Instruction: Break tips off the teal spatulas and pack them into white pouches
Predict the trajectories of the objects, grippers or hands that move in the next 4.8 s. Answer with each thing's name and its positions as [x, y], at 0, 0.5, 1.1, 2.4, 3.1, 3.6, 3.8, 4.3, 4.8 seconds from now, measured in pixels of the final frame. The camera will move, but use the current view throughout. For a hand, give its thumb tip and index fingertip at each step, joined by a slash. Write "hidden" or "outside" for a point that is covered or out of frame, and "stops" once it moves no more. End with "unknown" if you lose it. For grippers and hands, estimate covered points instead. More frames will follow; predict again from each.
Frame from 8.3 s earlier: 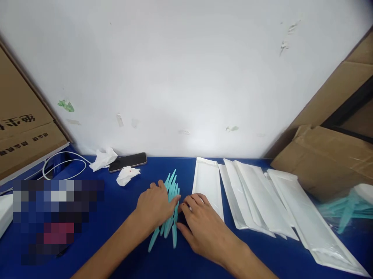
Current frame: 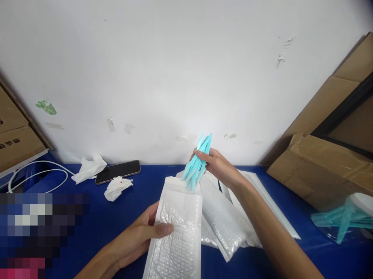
bunch of teal spatulas: [198, 162] [193, 169] [193, 168] [180, 176] [173, 184] [168, 183] [169, 182] [174, 180] hidden
white bubble pouch: [176, 236] [177, 235] [176, 236] [177, 234] [175, 238] [172, 240] [173, 239] [172, 237] [162, 215]
left hand: [175, 227]/[180, 200] [174, 230]/[183, 200] [170, 231]/[181, 201] [174, 220]/[179, 193] [175, 224]/[179, 193] [173, 222]/[177, 191] [172, 220]/[177, 190] [172, 216]/[174, 189] [158, 210]/[158, 183]
right hand: [195, 151]/[193, 162] [189, 157]/[187, 165] [189, 156]/[186, 162] [180, 164]/[176, 155] [176, 176]/[164, 173] [174, 178]/[164, 170] [174, 176]/[164, 178] [177, 171]/[167, 179] [185, 178]/[169, 173]

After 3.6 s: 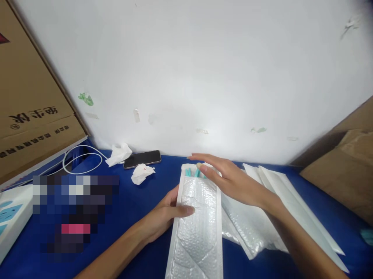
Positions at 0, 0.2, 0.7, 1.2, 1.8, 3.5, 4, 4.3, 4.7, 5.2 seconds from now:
bunch of teal spatulas: [193, 172] [195, 172] [202, 170] hidden hidden hidden hidden hidden hidden hidden
white bubble pouch: [197, 227] [197, 226] [197, 224] [197, 200] [211, 205] [193, 217] [200, 216] [202, 216] [200, 214] [198, 214]
stack of white pouches: [290, 209] [290, 209] [290, 209] [290, 209] [290, 209] [308, 217] [286, 211] [288, 211] [307, 216] [307, 216]
left hand: [196, 210]/[199, 182] [196, 208]/[198, 181] [196, 204]/[196, 179] [186, 196]/[183, 172] [177, 174]/[161, 143] [194, 185]/[188, 173] [204, 185]/[202, 174] [205, 180]/[204, 171] [189, 163]/[189, 162] [187, 163]/[184, 158]
right hand: [200, 168]/[188, 160] [201, 165]/[188, 168] [206, 161]/[193, 168] [222, 167]/[202, 160] [234, 160]/[216, 162] [299, 172]/[290, 159] [270, 199]/[276, 183] [263, 193]/[268, 181] [255, 204]/[246, 183] [160, 278]/[146, 236]

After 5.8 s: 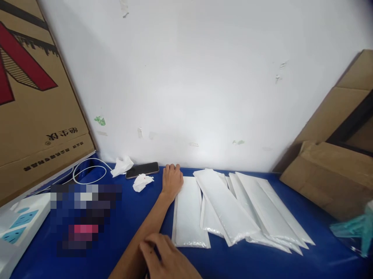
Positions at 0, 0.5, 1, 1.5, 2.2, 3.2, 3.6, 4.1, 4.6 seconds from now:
white bubble pouch: [190, 211] [191, 212] [196, 220] [197, 228] [201, 217] [201, 205] [206, 203] [215, 207] [213, 199]
white bubble pouch: [226, 205] [229, 203] [253, 201] [252, 209] stops
white bubble pouch: [211, 212] [212, 207] [234, 207] stops
left hand: [183, 172]/[180, 167] [189, 177]/[187, 172] [185, 179]/[185, 177] [176, 184]/[175, 175] [177, 184]/[173, 173] [168, 173]/[174, 174] [177, 180]/[179, 178] [177, 179]/[180, 179] [175, 178]/[178, 177]
right hand: [147, 269]/[141, 237] [205, 199]/[203, 184] [224, 196]/[218, 186] [197, 195]/[194, 189] [192, 222]/[190, 194] [206, 212]/[203, 187] [216, 198]/[214, 183] [227, 189]/[230, 163] [244, 175]/[245, 157]

